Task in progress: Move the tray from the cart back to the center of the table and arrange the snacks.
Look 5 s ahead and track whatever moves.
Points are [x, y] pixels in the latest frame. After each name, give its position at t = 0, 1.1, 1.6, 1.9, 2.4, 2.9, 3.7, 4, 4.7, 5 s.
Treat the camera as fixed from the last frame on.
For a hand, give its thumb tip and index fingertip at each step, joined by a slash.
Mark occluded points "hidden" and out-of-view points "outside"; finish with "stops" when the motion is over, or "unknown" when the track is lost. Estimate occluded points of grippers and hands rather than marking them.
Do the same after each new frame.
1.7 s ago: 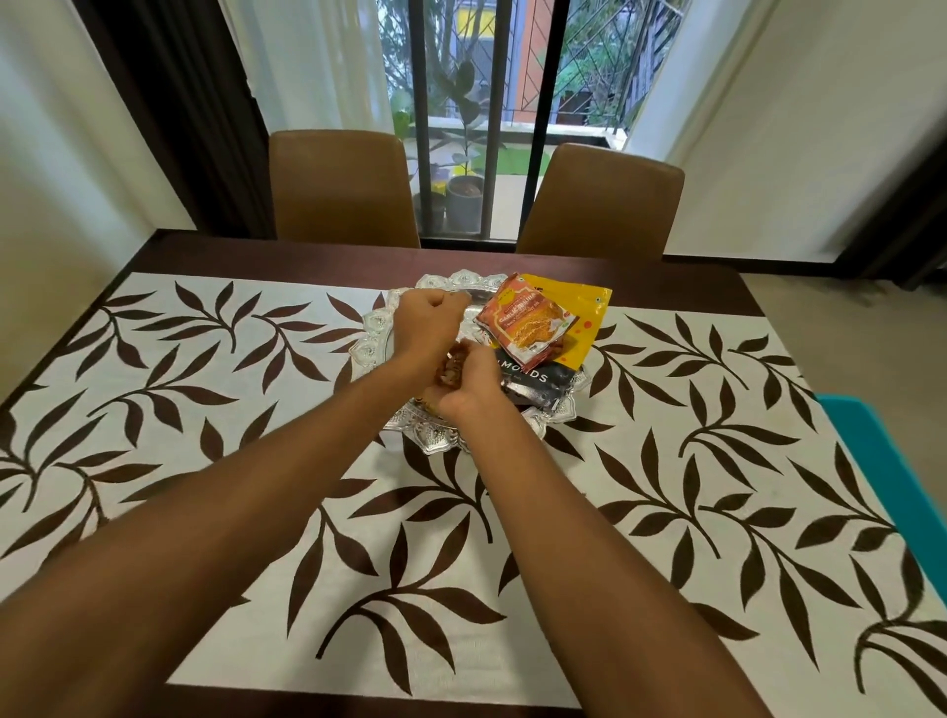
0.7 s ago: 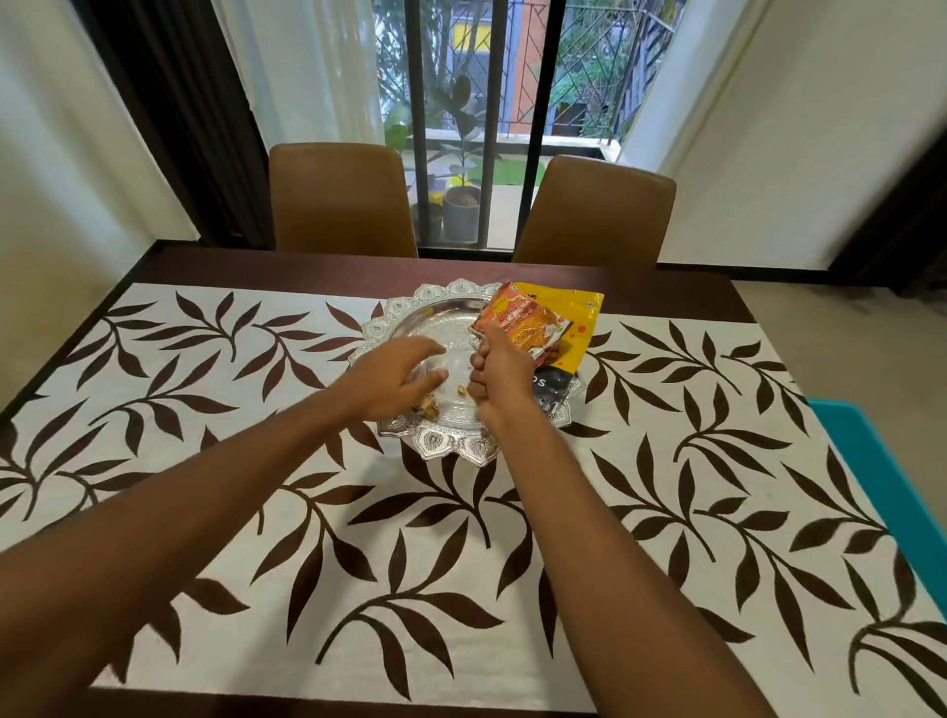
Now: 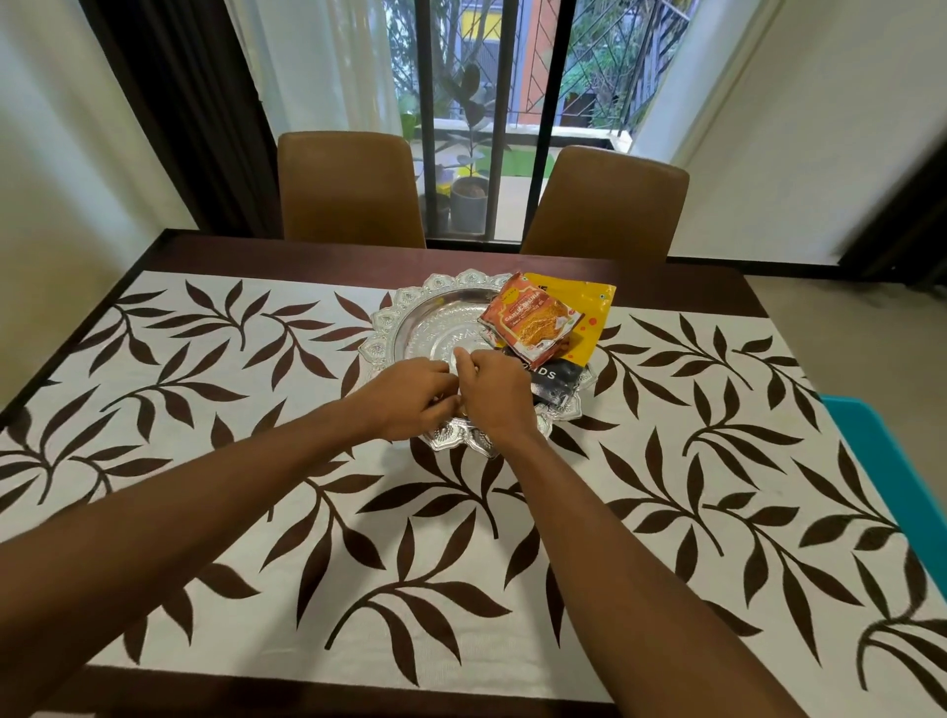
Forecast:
left hand: [461, 397]/[453, 405] [522, 323]/[502, 352] [484, 407]/[483, 401] [474, 409]/[461, 420] [481, 388]/[448, 407] [498, 294]/[490, 338] [472, 362]/[472, 345] [468, 385]/[473, 373] [508, 352]/[515, 349] [442, 352]/[442, 332]
right hand: [464, 348]/[470, 389] [488, 330]/[463, 335] [511, 322]/[502, 357] [496, 334]/[494, 380] [492, 336]/[492, 383] [487, 354]/[485, 367] [525, 321]/[518, 342] [512, 332]/[514, 378] [492, 335]/[485, 345] [498, 327]/[491, 360]

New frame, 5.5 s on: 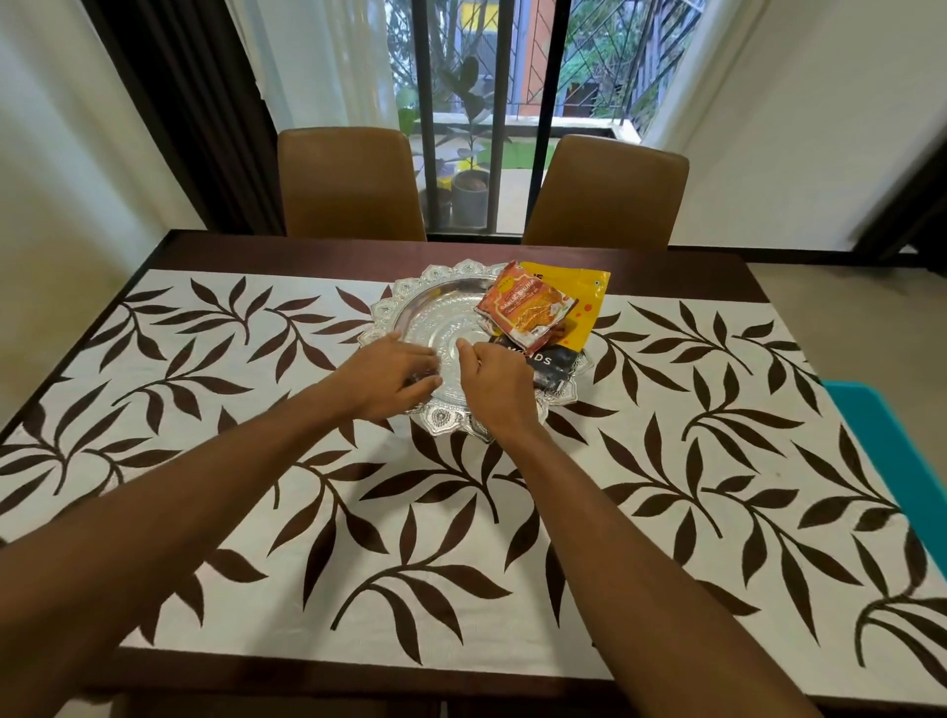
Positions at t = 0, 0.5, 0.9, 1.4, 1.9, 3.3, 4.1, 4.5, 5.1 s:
left hand: [441, 378]/[436, 379] [445, 391]/[431, 403] [438, 404]/[445, 401] [462, 354]/[459, 364] [478, 346]/[477, 334] [440, 359]/[437, 362] [411, 376]/[415, 374] [443, 336]/[443, 331] [444, 326]/[449, 320]
right hand: [466, 337]/[471, 379] [465, 339]/[472, 381] [466, 339]/[471, 380] [479, 327]/[479, 371] [469, 327]/[454, 333] [500, 319]/[507, 339] [445, 341]/[458, 381] [453, 334]/[452, 359] [495, 299]/[493, 325]

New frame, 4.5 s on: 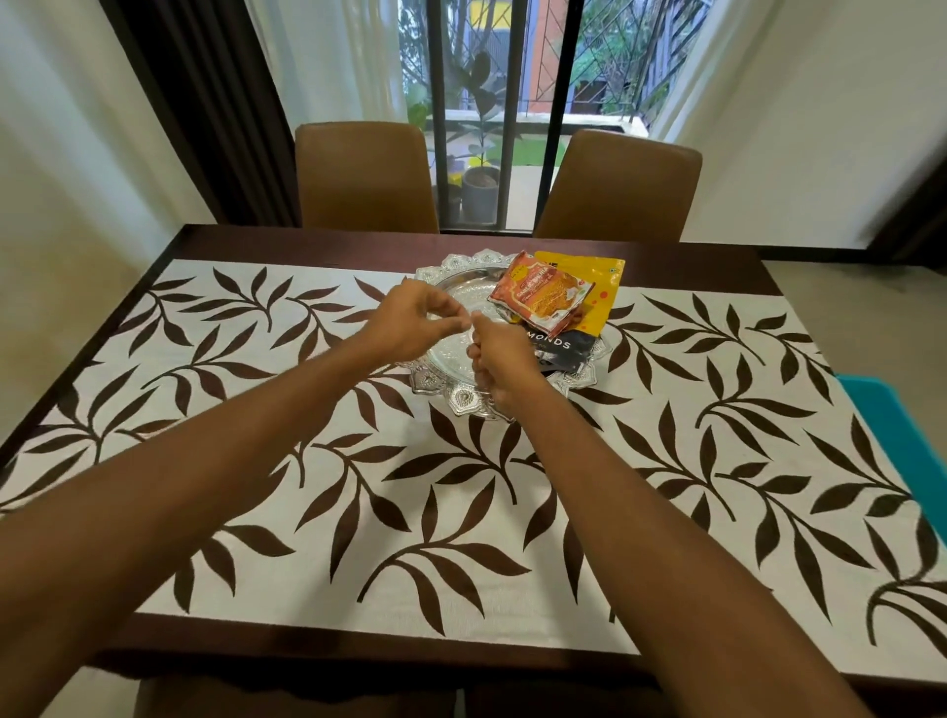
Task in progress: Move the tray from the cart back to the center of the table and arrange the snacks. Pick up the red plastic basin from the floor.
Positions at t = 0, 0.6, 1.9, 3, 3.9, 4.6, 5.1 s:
left hand: [468, 318]/[467, 314] [467, 310]/[471, 305] [425, 369]/[443, 362] [405, 394]/[421, 374] outside outside outside
right hand: [476, 317]/[476, 340] [517, 284]/[517, 307] [470, 319]/[484, 359] [401, 377]/[392, 381] outside outside outside

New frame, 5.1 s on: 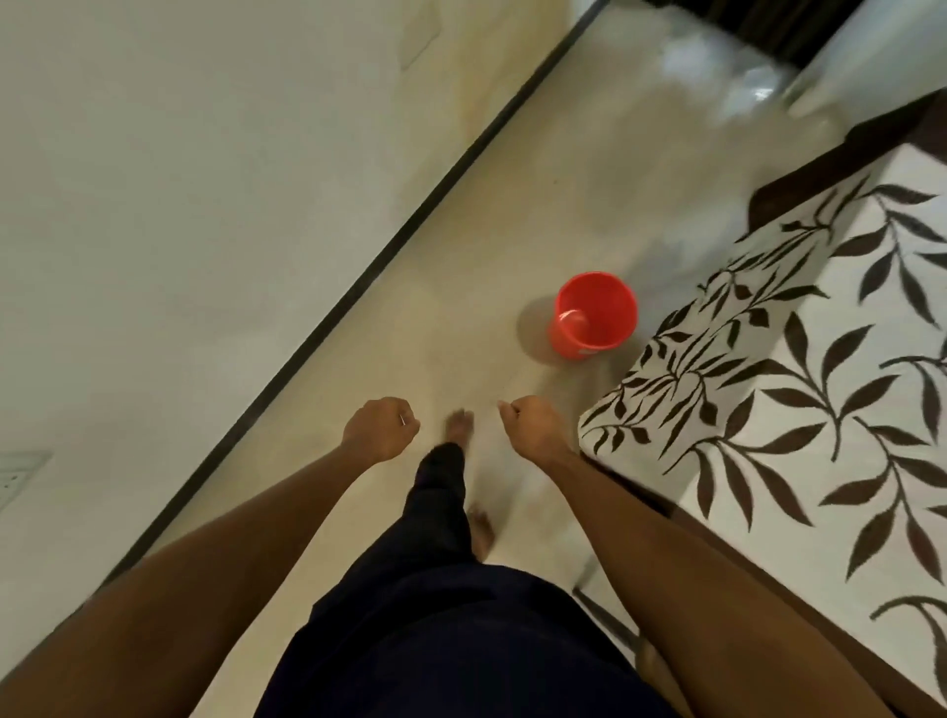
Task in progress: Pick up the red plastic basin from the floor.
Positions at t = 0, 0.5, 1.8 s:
left hand: [415, 420]/[409, 429] [562, 266]/[557, 273] [570, 286]/[568, 275]
right hand: [504, 402]/[518, 433] [625, 296]/[618, 319] [607, 307]/[601, 312]

